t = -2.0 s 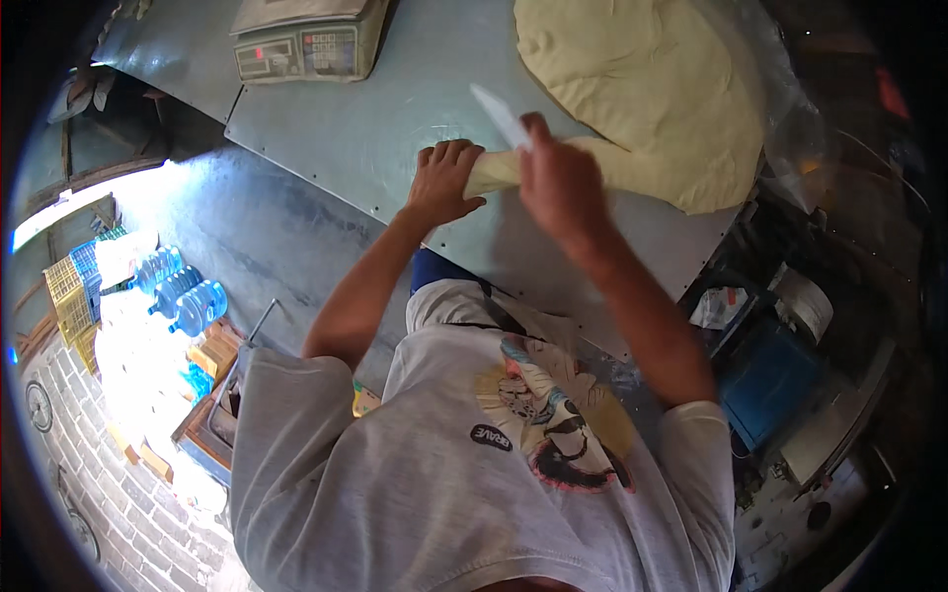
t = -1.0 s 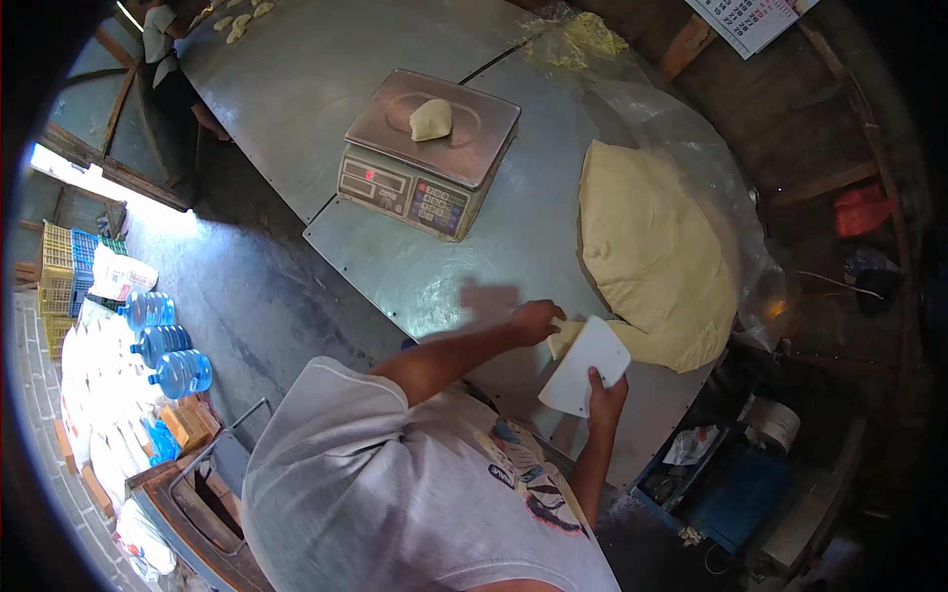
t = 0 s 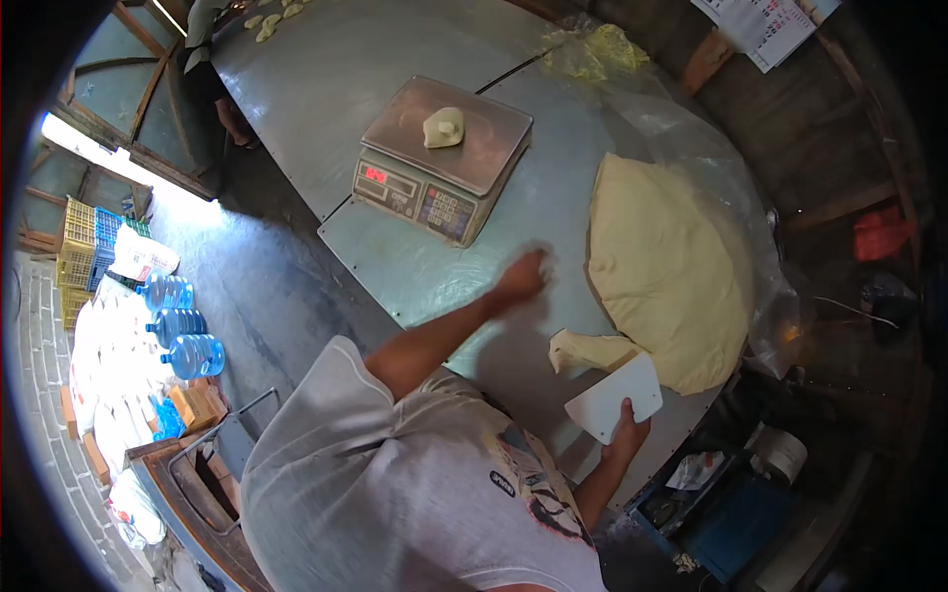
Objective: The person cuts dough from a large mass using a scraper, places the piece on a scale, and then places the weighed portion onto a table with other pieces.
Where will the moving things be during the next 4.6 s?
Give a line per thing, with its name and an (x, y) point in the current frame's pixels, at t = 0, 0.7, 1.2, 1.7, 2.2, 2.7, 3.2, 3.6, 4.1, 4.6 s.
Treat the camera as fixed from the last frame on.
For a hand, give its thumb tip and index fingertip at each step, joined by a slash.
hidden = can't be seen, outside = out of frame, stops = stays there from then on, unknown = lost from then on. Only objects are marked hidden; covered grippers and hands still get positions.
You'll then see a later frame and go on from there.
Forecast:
white plastic dough scraper: (613, 398) (542, 338) (631, 387) (618, 389) (630, 372) (664, 436) (604, 344) (588, 334) (613, 386) (559, 331)
long dough strip: (592, 351) (592, 351) (592, 351) (592, 351) (592, 351) (592, 351) (656, 383) (598, 359) stops
dough portion: (443, 129) (443, 129) (443, 129) (437, 108) hidden hidden hidden hidden hidden hidden
dough portion: hidden hidden hidden hidden hidden hidden hidden (569, 318) (461, 135) (461, 135)
left hand: (556, 284)/(556, 258) (527, 335)/(524, 331) (568, 377)/(581, 344) (472, 115)/(462, 99) unknown
right hand: (627, 403)/(639, 395) (551, 340)/(565, 327) (642, 388)/(653, 378) (631, 387)/(638, 379) (645, 375)/(650, 369) (673, 440)/(674, 431) (605, 371)/(615, 360) (591, 335)/(605, 322) (623, 390)/(637, 380) (566, 334)/(578, 321)

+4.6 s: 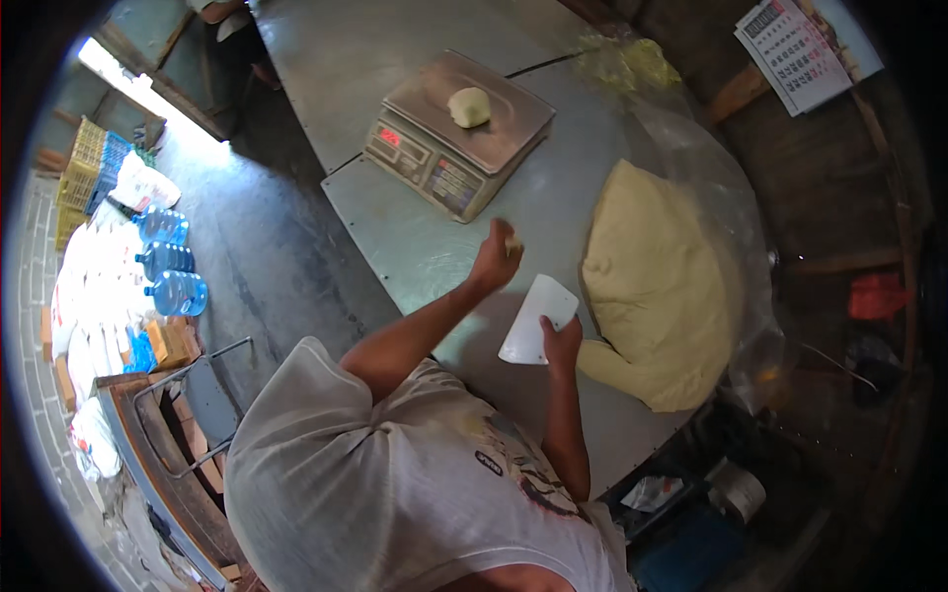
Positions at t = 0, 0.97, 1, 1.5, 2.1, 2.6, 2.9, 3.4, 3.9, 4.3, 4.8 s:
white plastic dough scraper: (538, 320) (550, 328) (546, 319) (579, 385) (606, 397) (605, 381) (603, 359) (660, 433) (638, 360) (600, 350) (630, 359)
long dough strip: (610, 367) (610, 367) (610, 367) (610, 367) (610, 367) (610, 367) (610, 367) (610, 367) (672, 409) (649, 353) (648, 449)
dough portion: (470, 107) (470, 107) (470, 107) (470, 107) (462, 98) outside hidden hidden hidden hidden hidden
left hand: (518, 242)/(510, 226) (539, 326)/(536, 320) (535, 315)/(532, 308) (563, 299)/(555, 283) (507, 148)/(493, 105) outside outside (561, 382)/(579, 332) (570, 392)/(568, 360) (581, 391)/(582, 356) (566, 441)/(564, 403)
right hand: (545, 324)/(559, 313) (552, 339)/(572, 332) (547, 332)/(567, 324) (591, 386)/(605, 378) (620, 398)/(626, 389) (621, 383)/(626, 376) (620, 364)/(627, 356) (666, 439)/(672, 429) (653, 375)/(656, 370) (621, 363)/(621, 357) (644, 373)/(646, 362)

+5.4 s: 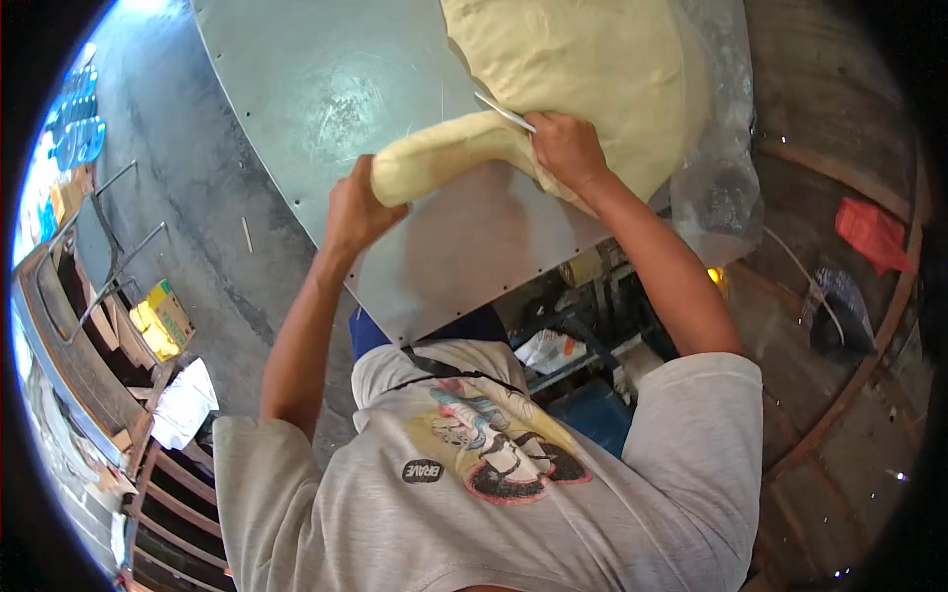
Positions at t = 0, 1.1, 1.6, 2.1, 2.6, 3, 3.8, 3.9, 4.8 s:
white plastic dough scraper: (507, 112) (532, 130) (611, 183) (573, 169) (583, 266) (585, 351) (402, 112) (349, 53) (309, 62)
long dough strip: (456, 148) (504, 220) (493, 213) (485, 214) (442, 200) (333, 98) (365, 72) (358, 73) (353, 51)
left hand: (403, 203)/(385, 167) (446, 300)/(421, 268) (408, 294)/(341, 245) (455, 285)/(418, 244) unknown
right hand: (539, 127)/(537, 125) (557, 146)/(557, 136) (636, 196)/(632, 191) (579, 191)/(570, 175) (527, 210)/(528, 174) (593, 356)/(604, 351) (396, 113)/(440, 111) (346, 54)/(389, 43) (312, 57)/(345, 67)

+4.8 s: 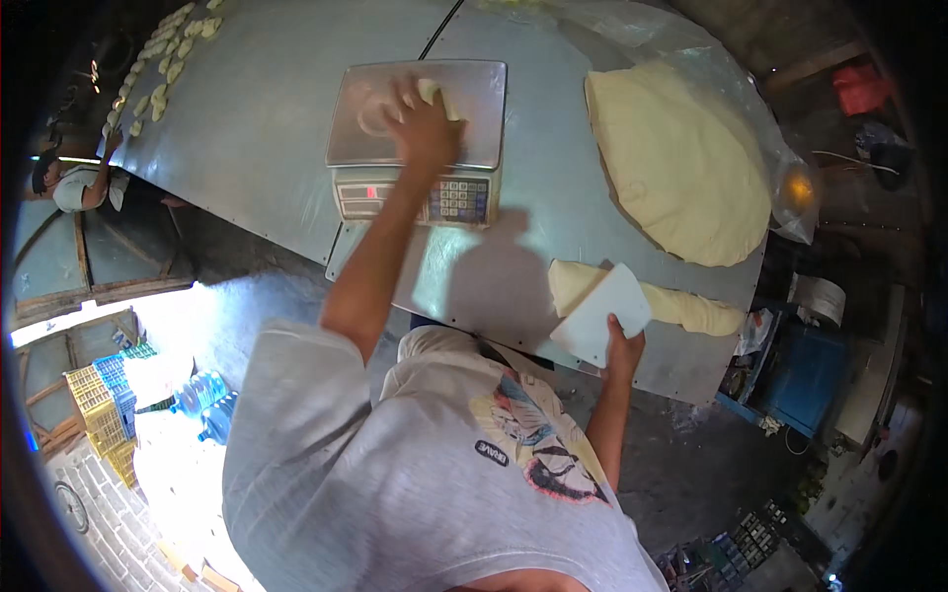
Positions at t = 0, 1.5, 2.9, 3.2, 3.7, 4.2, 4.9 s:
white plastic dough scraper: (601, 315) (600, 311) (624, 314) (653, 336) (646, 303) (647, 285) (624, 281)
dough portion: (430, 101) (431, 108) (431, 108) (431, 108) (394, 67) hidden hidden
left hand: (473, 132)/(455, 101) (520, 197)/(520, 179) (562, 262)/(557, 242) (581, 303)/(586, 255) (385, 49)/(371, 48) unknown
right hand: (609, 314)/(622, 304) (610, 312)/(621, 301) (635, 311)/(647, 300) (665, 337)/(677, 327) (658, 304)/(667, 290) (669, 291)/(673, 277) (628, 297)/(640, 281)

